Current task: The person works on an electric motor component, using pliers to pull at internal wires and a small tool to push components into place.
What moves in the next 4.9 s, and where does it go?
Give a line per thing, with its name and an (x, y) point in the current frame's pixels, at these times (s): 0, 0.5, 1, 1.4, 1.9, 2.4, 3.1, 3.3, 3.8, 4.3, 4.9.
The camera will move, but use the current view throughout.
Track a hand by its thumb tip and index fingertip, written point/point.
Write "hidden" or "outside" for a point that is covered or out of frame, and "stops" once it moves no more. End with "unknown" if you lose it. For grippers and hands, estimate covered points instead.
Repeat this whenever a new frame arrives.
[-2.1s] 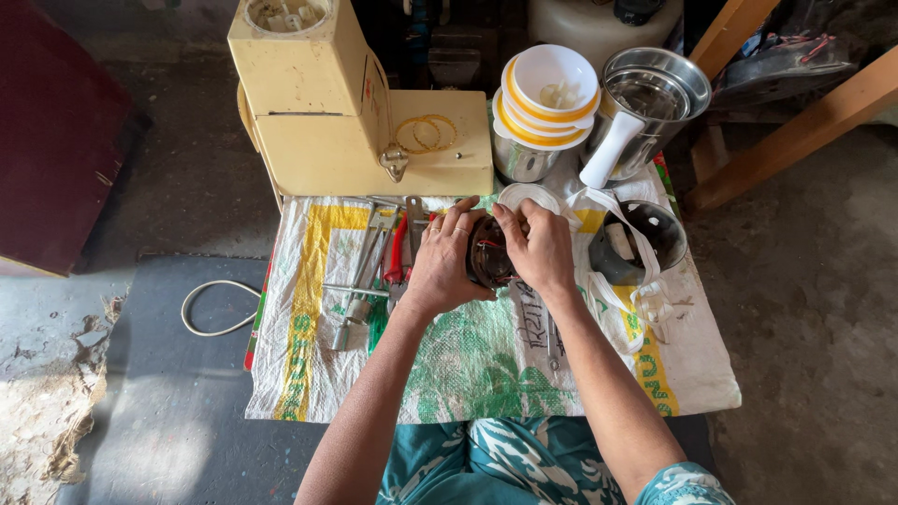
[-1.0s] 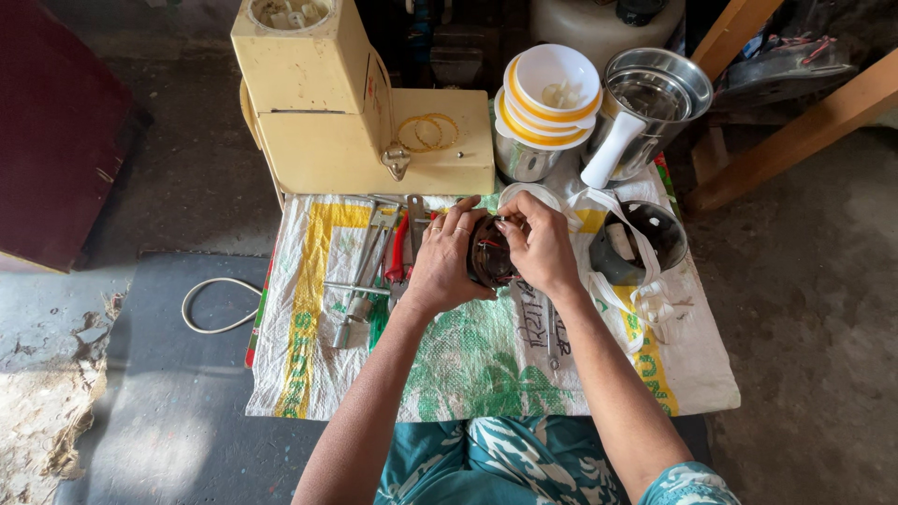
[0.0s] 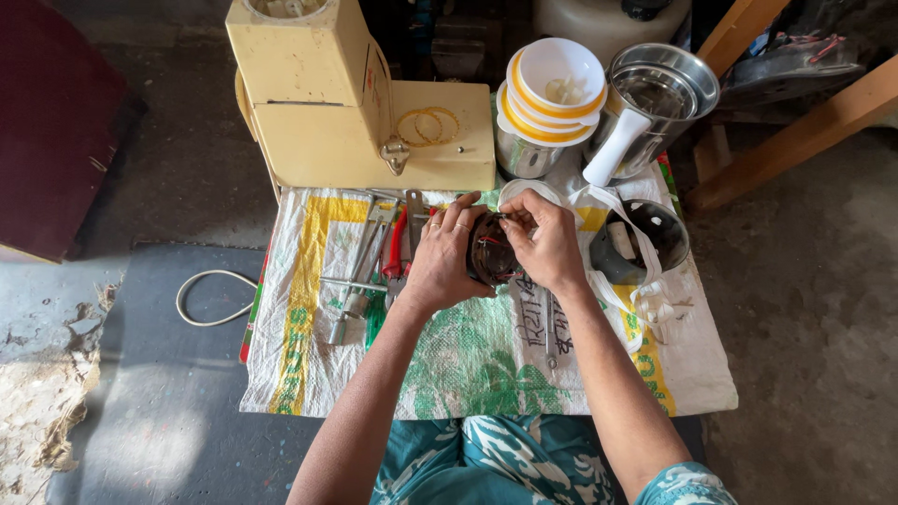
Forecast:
small metal nut: (502, 215) (501, 215) (499, 216) (486, 191) (471, 163) (457, 152) stops
left hand: (490, 297)/(485, 207) (490, 297)/(483, 206) (489, 298)/(484, 208) (489, 298)/(482, 208) (489, 299)/(479, 211) (487, 300)/(480, 212) (489, 303)/(466, 194) (500, 310)/(439, 195) (504, 299)/(468, 211) (504, 294)/(473, 217) (495, 299)/(476, 215)
right hand: (503, 222)/(505, 213) (499, 205)/(507, 218) (503, 221)/(506, 210) (500, 211)/(509, 219) (473, 166)/(473, 158) (461, 149)/(466, 149) (496, 196)/(490, 187) (507, 214)/(502, 210) (499, 222)/(494, 214) (505, 229)/(499, 218) (523, 309)/(524, 219)

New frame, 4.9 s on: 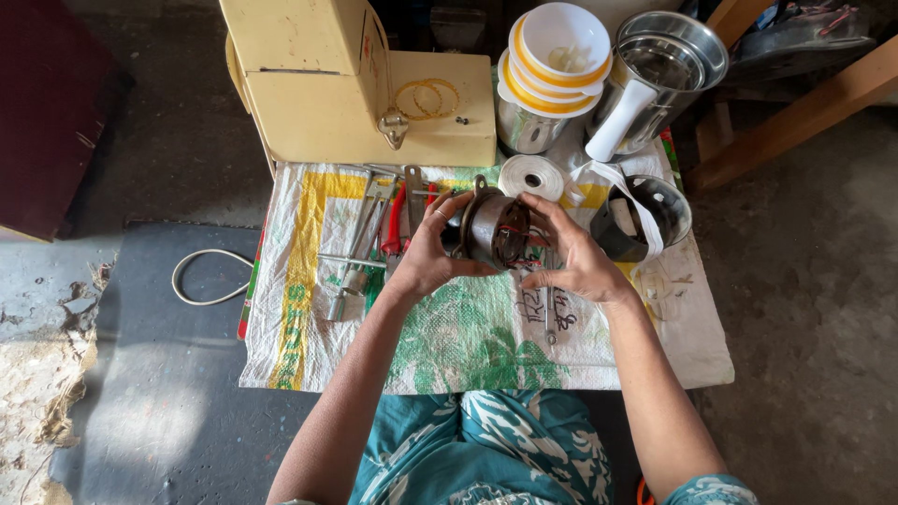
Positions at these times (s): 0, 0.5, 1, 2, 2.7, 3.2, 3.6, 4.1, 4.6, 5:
dark cylindrical electric motor: (490, 230) (490, 227) (494, 226) (482, 210) (476, 215) stops
red-handled pliers: (396, 230) (396, 230) (396, 230) (396, 230) (396, 230) (396, 230) (396, 230) (396, 230) (403, 201) (387, 213)
left hand: (493, 279)/(474, 192) (494, 276)/(478, 190) (503, 268)/(473, 193) (504, 245)/(436, 175) (507, 251)/(437, 206) (505, 249)/(442, 208) (511, 244)/(434, 201) (416, 224)/(407, 214) (405, 265)/(408, 199) (403, 241)/(395, 217)
right hand: (523, 289)/(524, 197) (513, 279)/(517, 195) (509, 279)/(514, 195) (504, 265)/(516, 184) (499, 268)/(508, 186) (501, 269)/(508, 187) (504, 270)/(511, 184) (507, 274)/(516, 176) (512, 268)/(533, 173) (496, 270)/(543, 174)

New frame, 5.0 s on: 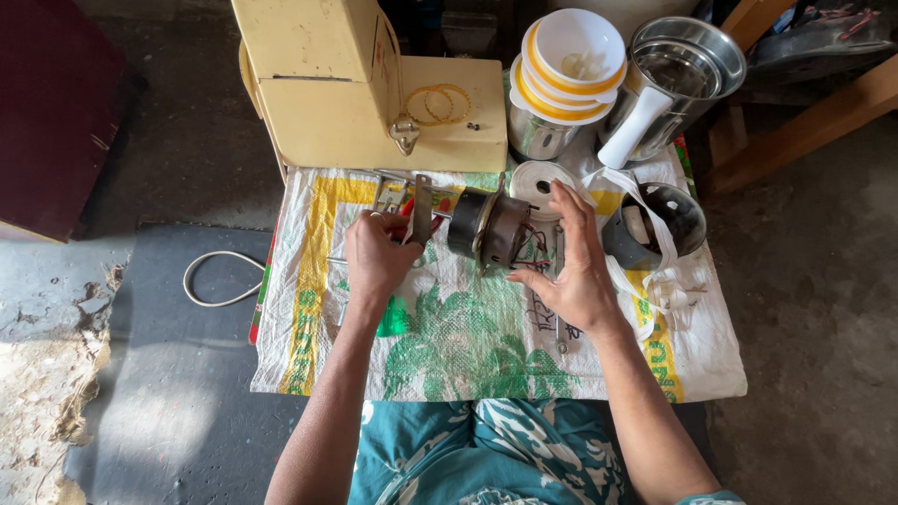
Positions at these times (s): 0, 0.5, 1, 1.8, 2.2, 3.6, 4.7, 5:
dark cylindrical electric motor: (488, 227) (491, 230) (494, 215) (502, 215) (500, 211) (484, 197) stops
red-handled pliers: (407, 227) (414, 222) (498, 252) (583, 262) (569, 265) (538, 283) (531, 276) (537, 266)
left hand: (414, 248)/(407, 223) (411, 242)/(403, 211) (475, 266)/(491, 233) (518, 235)/(467, 182) (519, 233)/(460, 161) (488, 191)/(413, 151) (487, 196)/(406, 160) (487, 198)/(403, 167)
right hand: (508, 280)/(558, 185) (493, 280)/(529, 196) (497, 277)/(511, 219) (561, 285)/(562, 272) (552, 288)/(551, 268) (517, 311)/(540, 275) (519, 300)/(527, 280) (522, 288)/(535, 268)

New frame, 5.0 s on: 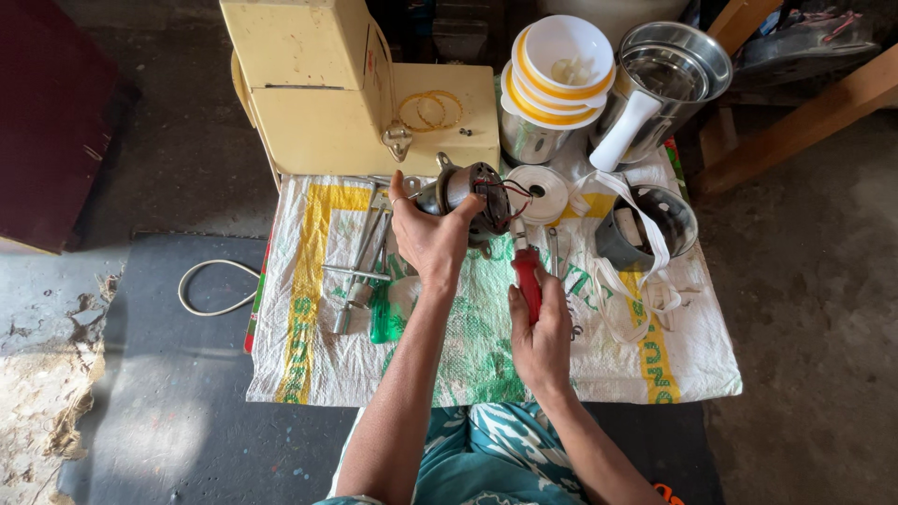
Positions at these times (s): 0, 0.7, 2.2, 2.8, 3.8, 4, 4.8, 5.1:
dark cylindrical electric motor: (470, 199) (470, 199) (468, 200) (461, 208) (486, 221) stops
red-handled pliers: (526, 268) (533, 266) (516, 272) (520, 283) (534, 293) stops
left hand: (476, 201)/(391, 172) (478, 204)/(395, 179) (478, 205)/(394, 183) (487, 218)/(404, 179) (464, 222)/(419, 180) (416, 235)/(423, 199) (448, 254)/(441, 251) (444, 249)/(439, 249)
right hand: (513, 290)/(526, 270) (520, 290)/(534, 268) (503, 292)/(523, 271) (511, 303)/(544, 283) (491, 262)/(502, 184) (492, 260)/(502, 188) stops

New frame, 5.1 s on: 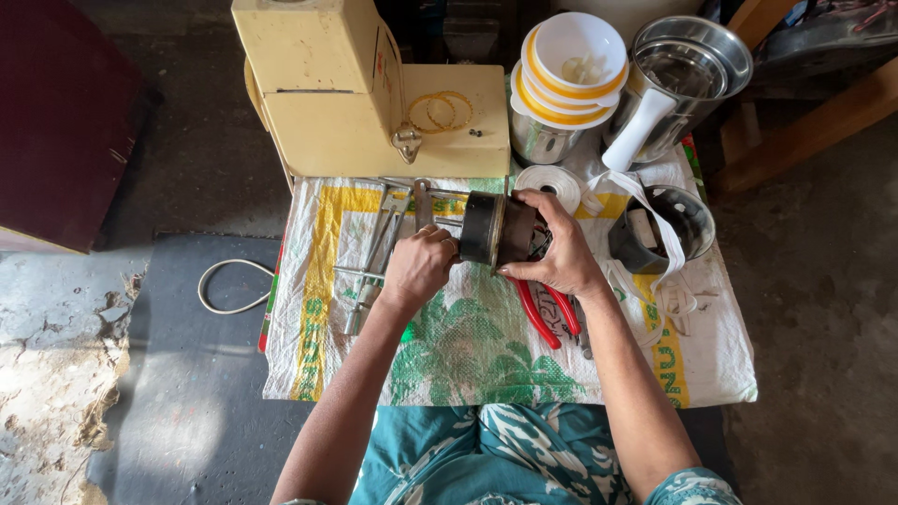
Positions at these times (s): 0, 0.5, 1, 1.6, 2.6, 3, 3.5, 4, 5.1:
long dark bolt: hidden hidden (445, 250) (366, 192) (481, 117) stops
long dark bolt: (450, 192) (451, 192) (454, 193) (453, 190) (463, 195) (462, 188) (458, 195) (453, 192) (482, 110)
left hand: (452, 254)/(447, 255) (439, 253)/(443, 254) (416, 243)/(421, 249) (362, 192)/(348, 191) (458, 134)/(448, 134) (450, 155)/(447, 141) (446, 190)/(445, 191) (432, 184)/(430, 192) (463, 105)/(450, 113)

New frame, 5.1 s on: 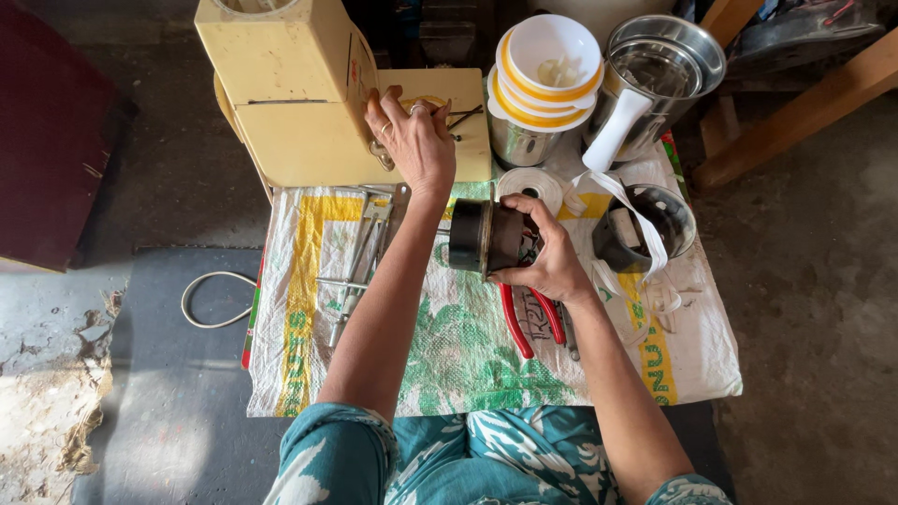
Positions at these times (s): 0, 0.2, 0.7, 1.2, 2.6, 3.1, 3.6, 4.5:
left hand: (442, 107)/(429, 116) (440, 117)/(431, 117) (474, 291)/(457, 170) (476, 279)/(472, 195) (474, 271)/(470, 197) (475, 281)/(465, 187) (481, 269)/(455, 202) (464, 301)/(399, 224)
right hand: (493, 277)/(504, 203) (494, 277)/(506, 204) (493, 275)/(504, 202) (484, 273)/(494, 201) (485, 277)/(492, 204) (496, 277)/(499, 201) (497, 268)/(540, 189) (492, 225)/(488, 213)

